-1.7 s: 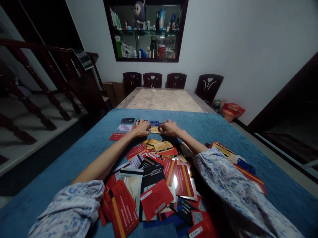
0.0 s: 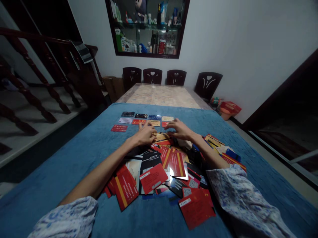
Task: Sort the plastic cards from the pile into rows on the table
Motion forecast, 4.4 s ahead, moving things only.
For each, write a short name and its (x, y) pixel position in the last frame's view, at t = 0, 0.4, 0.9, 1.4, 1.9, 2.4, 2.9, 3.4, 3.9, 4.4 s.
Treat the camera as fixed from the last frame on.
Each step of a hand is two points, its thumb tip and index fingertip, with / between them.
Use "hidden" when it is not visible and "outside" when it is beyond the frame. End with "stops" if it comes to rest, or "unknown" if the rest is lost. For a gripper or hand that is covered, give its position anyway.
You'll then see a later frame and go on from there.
gold plastic card: (160, 138) (161, 137) (161, 137) (160, 137) (158, 134) (160, 134) (160, 134) (159, 134) (159, 133) (157, 129)
left hand: (155, 137)/(155, 138) (157, 141)/(155, 142) (157, 143)/(153, 143) (154, 140)/(153, 142) (152, 133)/(154, 136) (151, 133)/(158, 131) (152, 137)/(157, 130) (152, 139)/(157, 131) (151, 137)/(154, 133) (149, 132)/(152, 128)
right hand: (167, 134)/(164, 131) (168, 141)/(165, 137) (167, 144)/(165, 139) (165, 140)/(164, 140) (165, 133)/(161, 133) (166, 130)/(161, 129) (165, 137)/(162, 129) (165, 138)/(162, 129) (163, 139)/(162, 130) (162, 134)/(162, 129)

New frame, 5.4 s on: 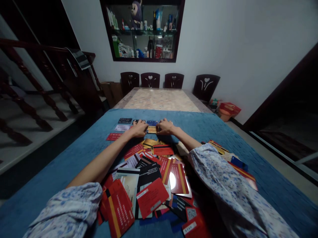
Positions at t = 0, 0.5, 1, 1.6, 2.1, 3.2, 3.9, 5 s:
red plastic card: (134, 150) (134, 150) (134, 150) (134, 150) (134, 150) (130, 151) (129, 149) (127, 147)
left hand: (144, 133)/(148, 131) (144, 132)/(147, 132) (145, 132)/(148, 131) (142, 134)/(146, 132) (136, 142)/(141, 142) (126, 155)/(132, 153) (124, 155)/(128, 153) (120, 149)/(125, 143)
right hand: (157, 134)/(157, 131) (156, 133)/(155, 127) (157, 134)/(156, 130) (156, 132)/(155, 128) (151, 135)/(149, 136) (137, 150)/(135, 150) (137, 151)/(134, 149) (138, 145)/(132, 141)

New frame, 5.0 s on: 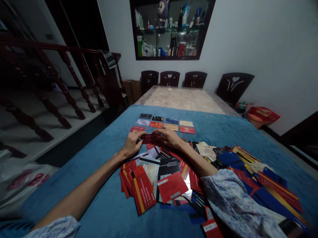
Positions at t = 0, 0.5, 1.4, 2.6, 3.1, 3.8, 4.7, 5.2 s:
red plastic card: (149, 138) (150, 139) (150, 139) (139, 130) (138, 129) stops
left hand: (142, 139)/(146, 135) (143, 143)/(148, 135) (145, 144)/(147, 134) (132, 133)/(138, 128) (130, 132)/(136, 129) (131, 132)/(135, 130) (144, 131)/(148, 129) (170, 142)/(175, 139)
right hand: (158, 139)/(152, 133) (158, 144)/(152, 134) (157, 144)/(154, 134) (143, 136)/(146, 130) (140, 134)/(144, 131) (140, 134)/(142, 130) (158, 131)/(155, 128) (189, 136)/(185, 136)

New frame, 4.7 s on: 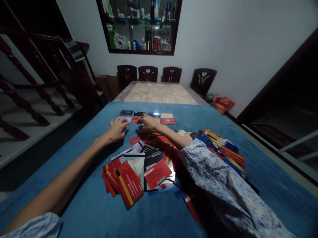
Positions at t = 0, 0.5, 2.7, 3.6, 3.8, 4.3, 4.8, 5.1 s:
cream plastic card: (184, 135) hidden (178, 132) (176, 133) (176, 132) (176, 130) (175, 128) (174, 128)
left hand: (125, 129)/(130, 126) (153, 135)/(157, 132) (171, 136)/(168, 140) (166, 133)/(170, 136) (165, 134)/(174, 130) (166, 133)/(173, 127) (166, 129)/(171, 125) (166, 131)/(171, 125)
right hand: (140, 127)/(137, 125) (169, 127)/(166, 128) (181, 136)/(180, 138) (184, 134)/(177, 133) (184, 133)/(176, 128) (182, 134)/(175, 126) stops

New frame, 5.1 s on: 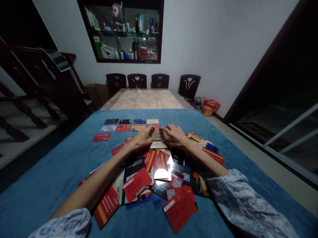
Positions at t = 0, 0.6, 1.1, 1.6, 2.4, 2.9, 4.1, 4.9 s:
cream plastic card: (157, 135) (157, 128) (154, 120) stops
left hand: (150, 138)/(155, 132) (151, 133)/(153, 129) (148, 124)/(149, 123) (147, 123)/(149, 123) (147, 124)/(148, 125) (147, 122)/(150, 122) (154, 147)/(154, 146) (154, 146)/(153, 149)
right hand: (166, 139)/(160, 130) (162, 134)/(161, 126) (160, 124)/(158, 121) (159, 123)/(158, 121) (158, 124)/(156, 123) (159, 122)/(156, 121) (165, 144)/(161, 139) (165, 145)/(162, 145)

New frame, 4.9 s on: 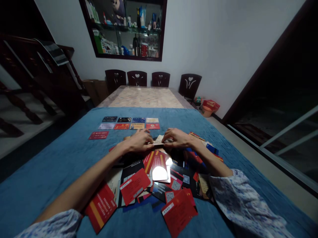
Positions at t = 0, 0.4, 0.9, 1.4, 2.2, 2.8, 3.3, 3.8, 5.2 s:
cream plastic card: (158, 141) (157, 139) (156, 137) (155, 136) (156, 138) (155, 131) (154, 122) stops
left hand: (153, 146)/(152, 148) (149, 139)/(149, 144) (148, 138)/(153, 135) (148, 139)/(153, 135) (151, 143)/(153, 136) (150, 136)/(152, 131) (149, 126)/(148, 124) (148, 122)/(148, 122) (146, 121)/(150, 119)
right hand: (165, 145)/(162, 145) (165, 138)/(160, 138) (165, 138)/(158, 133) (164, 138)/(158, 133) (162, 143)/(159, 134) (161, 137)/(161, 131) (160, 126)/(160, 123) (159, 122)/(158, 120) (161, 122)/(156, 120)

